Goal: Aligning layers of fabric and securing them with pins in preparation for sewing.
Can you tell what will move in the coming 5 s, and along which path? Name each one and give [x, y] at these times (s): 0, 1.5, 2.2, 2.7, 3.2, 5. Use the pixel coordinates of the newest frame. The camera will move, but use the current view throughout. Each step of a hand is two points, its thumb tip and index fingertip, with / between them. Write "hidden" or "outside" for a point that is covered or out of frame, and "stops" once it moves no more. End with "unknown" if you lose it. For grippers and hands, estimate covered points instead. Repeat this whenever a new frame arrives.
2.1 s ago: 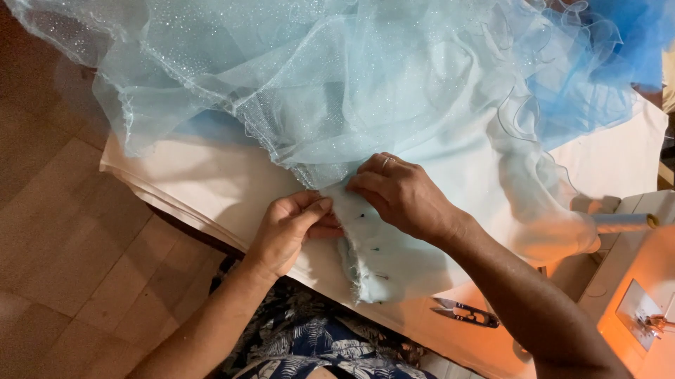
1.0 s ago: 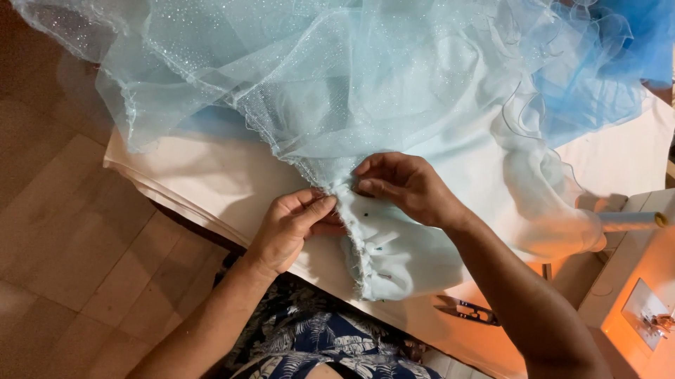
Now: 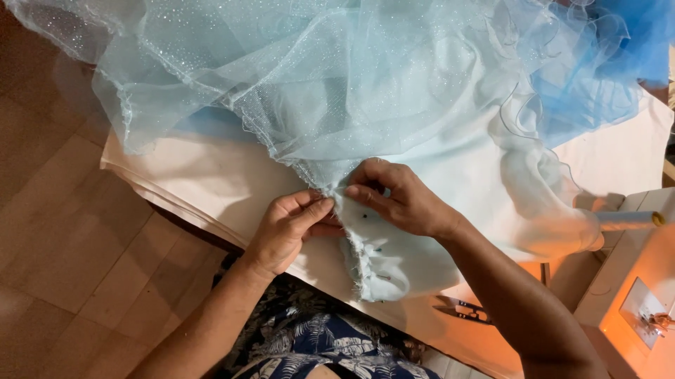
light blue layered tulle skirt: [369, 105] [389, 105] [425, 40] outside outside outside
left hand: [328, 199]/[333, 204] [307, 184]/[306, 168] [290, 118]/[276, 89] [373, 11]/[370, 20] outside outside
right hand: [350, 189]/[350, 194] [356, 239]/[365, 214] outside outside [671, 73]/[663, 72] outside

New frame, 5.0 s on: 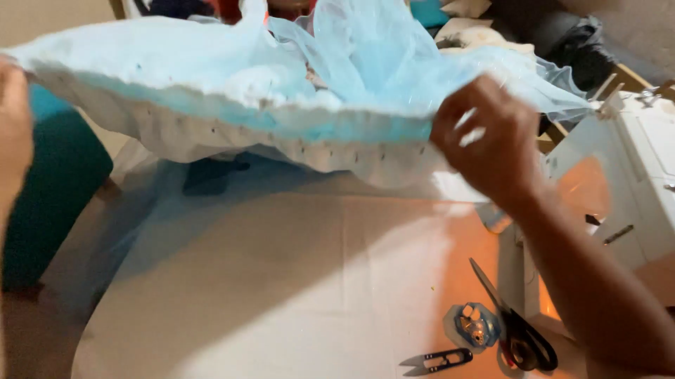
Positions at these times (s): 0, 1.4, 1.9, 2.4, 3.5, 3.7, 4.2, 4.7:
light blue layered tulle skirt: [306, 89] [293, 208] [299, 206] [297, 205] [297, 225] [297, 228] [298, 231] [321, 244]
left hand: [32, 84]/[24, 64] [249, 271]/[247, 254] [254, 262]/[252, 258] [254, 278]/[257, 277] [222, 292]/[220, 289] [284, 328]/[286, 316] [347, 350]/[342, 355] [344, 361]/[318, 345]
right hand: [449, 112]/[445, 118] [267, 265]/[262, 247] [273, 240]/[272, 239] [261, 251]/[263, 245] [469, 224]/[467, 223] [453, 173]/[450, 177] [275, 191]/[273, 188] [349, 232]/[347, 232]

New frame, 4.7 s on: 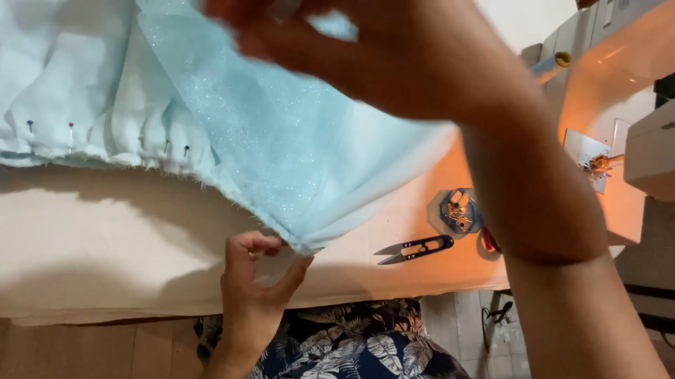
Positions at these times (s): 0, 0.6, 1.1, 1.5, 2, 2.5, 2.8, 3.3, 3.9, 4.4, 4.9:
light blue layered tulle skirt: [264, 111] [262, 117] [256, 125] [256, 130] [256, 127] [256, 125] stops
dark blue thread snips: [415, 249] [410, 253] [333, 282] [329, 279] [331, 278] stops
left hand: [307, 260]/[274, 242] [304, 241]/[298, 240] [289, 242]/[292, 237] [286, 242]/[289, 239] [287, 243]/[289, 243] [287, 243]/[290, 243] [287, 243]/[289, 242] [284, 244]/[286, 245] stops
right hand: [306, 85]/[302, 85] [398, 262]/[402, 255] [325, 260]/[304, 296] [321, 253]/[299, 290] [311, 251]/[307, 283] [308, 249]/[312, 281] stops

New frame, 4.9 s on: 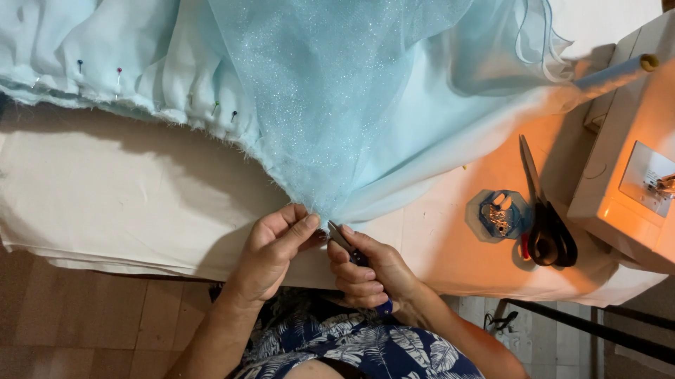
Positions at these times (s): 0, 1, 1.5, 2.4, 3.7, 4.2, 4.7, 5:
dark blue thread snips: [356, 256] [354, 256] [353, 256] [354, 255] [352, 254] [348, 246] stops
left hand: [315, 220]/[315, 224] [309, 222]/[305, 224] [306, 217]/[307, 219] [301, 212]/[303, 215] [288, 207]/[291, 206] [287, 206]/[292, 213] [286, 207]/[292, 214] [296, 209]/[293, 208]
right hand: [341, 227]/[345, 259] [338, 228]/[341, 259] [339, 228]/[340, 260] [340, 228]/[342, 258] [337, 225]/[340, 258] [338, 211]/[334, 241] [335, 211]/[332, 238] [337, 218]/[336, 246]

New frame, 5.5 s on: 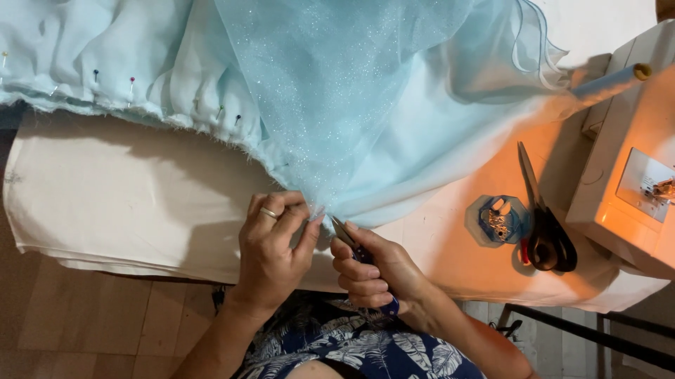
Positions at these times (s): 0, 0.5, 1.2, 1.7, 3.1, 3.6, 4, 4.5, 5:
dark blue thread snips: [360, 253] [350, 246] [347, 245] [349, 251] [341, 241] stops
left hand: [319, 214]/[311, 208] [310, 210]/[306, 207] [310, 210]/[305, 207] [301, 208]/[296, 202] [293, 199]/[289, 197] [287, 197]/[286, 194] [278, 195]/[278, 193] [279, 197]/[279, 195] [263, 193]/[264, 189]
right hand: [346, 223]/[347, 253] [341, 213]/[337, 242] [338, 214]/[335, 241] [335, 221]/[337, 251] [332, 206]/[327, 234] [334, 207]/[331, 233] [330, 203]/[326, 230] stops

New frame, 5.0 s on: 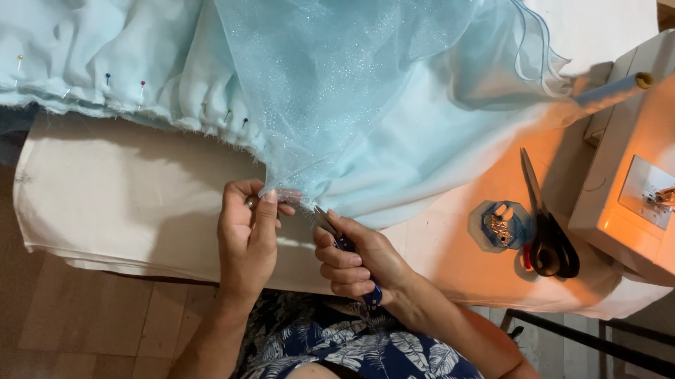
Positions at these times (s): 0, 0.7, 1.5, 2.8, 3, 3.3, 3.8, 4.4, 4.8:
light blue layered tulle skirt: [315, 91] [314, 92] [324, 102] [348, 106] [350, 106] [350, 105] [352, 103] stops
dark blue thread snips: [342, 241] [334, 232] [413, 270] [438, 247] stops
left hand: [267, 196]/[268, 193] [268, 196]/[269, 195] [274, 209]/[265, 199] [323, 213]/[316, 215] [325, 213]/[321, 211] stops
right hand: [333, 208]/[327, 235] [323, 201]/[320, 226] [395, 282]/[403, 262] [547, 223]/[538, 223] [533, 228]/[525, 232] [517, 237]/[522, 242] [535, 223]/[533, 227] [533, 229]/[540, 241] [530, 236]/[545, 243]

